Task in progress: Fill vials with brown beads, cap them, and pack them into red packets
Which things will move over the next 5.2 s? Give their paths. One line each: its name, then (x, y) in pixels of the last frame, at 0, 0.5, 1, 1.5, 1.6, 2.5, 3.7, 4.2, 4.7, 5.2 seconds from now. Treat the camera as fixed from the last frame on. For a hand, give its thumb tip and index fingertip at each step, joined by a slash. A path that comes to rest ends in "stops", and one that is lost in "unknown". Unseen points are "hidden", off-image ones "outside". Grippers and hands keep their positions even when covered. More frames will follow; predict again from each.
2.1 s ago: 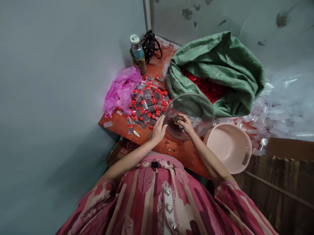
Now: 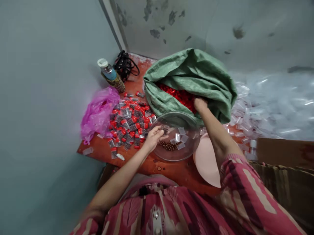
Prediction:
small clear vial: (164, 129) (172, 127) (174, 142) (171, 153) (171, 155) (169, 158) (167, 156) (166, 150) (166, 156) (156, 145)
red vial cap: hidden (195, 106) (186, 139) (174, 157) (176, 157) (173, 158) (171, 156) (169, 149) (170, 154) (157, 141)
left hand: (164, 131)/(165, 129) (169, 128)/(172, 125) (174, 146)/(176, 136) (169, 158)/(173, 149) (169, 159)/(173, 150) (169, 158)/(173, 155) (167, 157)/(172, 151) (164, 151)/(167, 144) (165, 154)/(171, 150) (158, 144)/(161, 139)
right hand: (195, 101)/(193, 101) (192, 108)/(197, 108) (186, 145)/(185, 135) (177, 162)/(174, 154) (177, 163)/(175, 154) (171, 164)/(172, 160) (173, 160)/(170, 153) (170, 153)/(166, 142) (172, 155)/(166, 153) (160, 143)/(157, 143)

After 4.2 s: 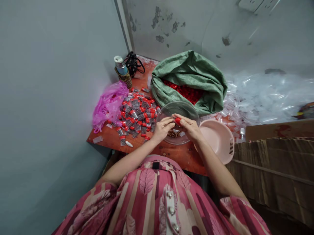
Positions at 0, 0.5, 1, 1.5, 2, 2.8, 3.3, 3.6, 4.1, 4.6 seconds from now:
small clear vial: (176, 122) (176, 126) (165, 124) (149, 113) hidden hidden hidden hidden hidden hidden
red vial cap: (178, 121) (179, 124) (166, 120) (151, 112) hidden hidden hidden hidden hidden hidden
small clear vial: hidden hidden hidden hidden (176, 126) (170, 130) (169, 132) (162, 129) (158, 135) (157, 130)
left hand: (174, 124)/(175, 120) (175, 125)/(179, 122) (167, 122)/(169, 119) (152, 114)/(150, 107) (162, 131)/(156, 122) (168, 127)/(169, 129) (170, 132)/(170, 133) (161, 127)/(163, 126) (160, 134)/(160, 133) (158, 131)/(158, 129)
right hand: (180, 120)/(176, 115) (181, 124)/(176, 124) (169, 121)/(165, 123) (185, 123)/(184, 122) (175, 129)/(178, 123) (173, 133)/(169, 126) (174, 136)/(168, 132) (172, 128)/(169, 127) (172, 130)/(171, 132) (167, 133)/(163, 128)

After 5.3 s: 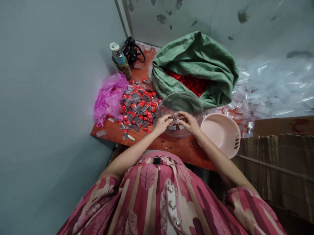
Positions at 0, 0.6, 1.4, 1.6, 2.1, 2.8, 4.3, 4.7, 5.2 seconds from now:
small clear vial: (174, 118) (177, 120) (178, 107) (178, 106) (180, 106) (180, 121) (176, 123) (177, 126) (168, 120)
red vial cap: hidden hidden hidden hidden (203, 94) (190, 118) (179, 121) (181, 126) (172, 119)
red vial cap: hidden hidden hidden hidden (208, 88) (190, 108) (198, 119) (220, 136) (220, 136)
left hand: (173, 119)/(174, 116) (174, 122)/(177, 119) (177, 115)/(179, 113) (176, 111)/(176, 109) (178, 104)/(181, 104) (180, 125)/(183, 119) (178, 125)/(174, 119) (179, 129)/(176, 122) (171, 123)/(168, 118)
right hand: (177, 122)/(177, 113) (179, 124)/(179, 121) (199, 83)/(200, 83) (196, 84)/(198, 84) (206, 93)/(206, 95) (191, 120)/(188, 114) (193, 128)/(194, 126) (203, 131)/(203, 127) (178, 121)/(176, 121)

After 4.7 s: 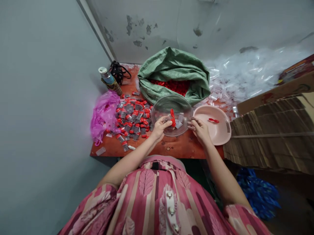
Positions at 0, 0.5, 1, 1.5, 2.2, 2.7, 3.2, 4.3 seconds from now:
small clear vial: (170, 120) (162, 119) (161, 119) (172, 121) (163, 122) (168, 125) (173, 126) (175, 124)
red vial cap: (173, 119) (165, 117) (164, 120) (166, 122) (167, 125) (171, 116) (173, 123) (173, 120)
left hand: (172, 122)/(168, 118) (165, 121)/(161, 118) (163, 120)/(160, 118) (174, 124)/(173, 119) (165, 123)/(163, 119) (168, 127)/(168, 122) (174, 127)/(175, 125) (175, 123)/(176, 124)
right hand: (193, 120)/(193, 118) (172, 120)/(170, 120) (166, 125)/(166, 126) (176, 119)/(174, 118) (170, 123)/(169, 124) (173, 119)/(170, 115) (177, 126)/(176, 125) (178, 123)/(173, 120)

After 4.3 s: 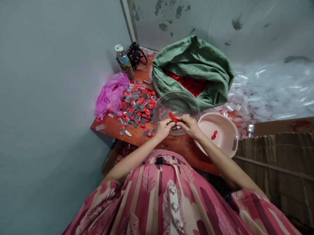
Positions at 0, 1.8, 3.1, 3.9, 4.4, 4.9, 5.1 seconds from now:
clear plastic bowl: (176, 113) (176, 113) (176, 121) (175, 103) stops
small clear vial: hidden hidden hidden (175, 113) (172, 110) (158, 111) (156, 111)
left hand: (174, 122)/(175, 124) (142, 97)/(139, 94) (157, 119)/(156, 116) (156, 110)/(151, 106) (169, 110)/(169, 107) (157, 111)/(156, 110) (154, 112)/(153, 111)
right hand: (177, 123)/(174, 119) (201, 127)/(203, 123) (181, 111)/(181, 111) (174, 115)/(176, 111) (176, 109)/(174, 107) (170, 119)/(168, 115) (174, 114)/(172, 113)

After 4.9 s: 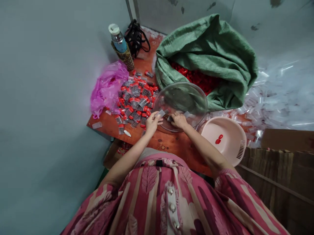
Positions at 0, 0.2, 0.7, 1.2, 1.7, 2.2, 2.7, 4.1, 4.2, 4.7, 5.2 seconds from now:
red vial cap: (219, 139) (219, 139) (219, 139) (219, 139) (219, 139) (219, 139) (219, 139) (219, 139) (219, 139) (219, 139) (228, 134)
small clear vial: (161, 114) (159, 113) (163, 115) (153, 111) (163, 114) (170, 116) (170, 113) (170, 116) (170, 118) (175, 119) (186, 129)
left hand: (160, 115)/(159, 112) (156, 115)/(155, 112) (159, 116)/(159, 113) (150, 112)/(150, 113) (167, 114)/(164, 108) (171, 117)/(171, 113) (170, 114)/(170, 112) (169, 119)/(168, 116) (169, 119)/(167, 116) (176, 120)/(175, 116) (188, 131)/(187, 127)
right hand: (173, 121)/(171, 116) (178, 116)/(176, 114) (167, 116)/(165, 115) (163, 116)/(160, 110) (177, 116)/(175, 108) (191, 109)/(190, 106) (204, 89)/(200, 88) (202, 93)/(204, 97) (203, 94)/(205, 96) (226, 112)/(225, 111) (221, 135)/(218, 133)

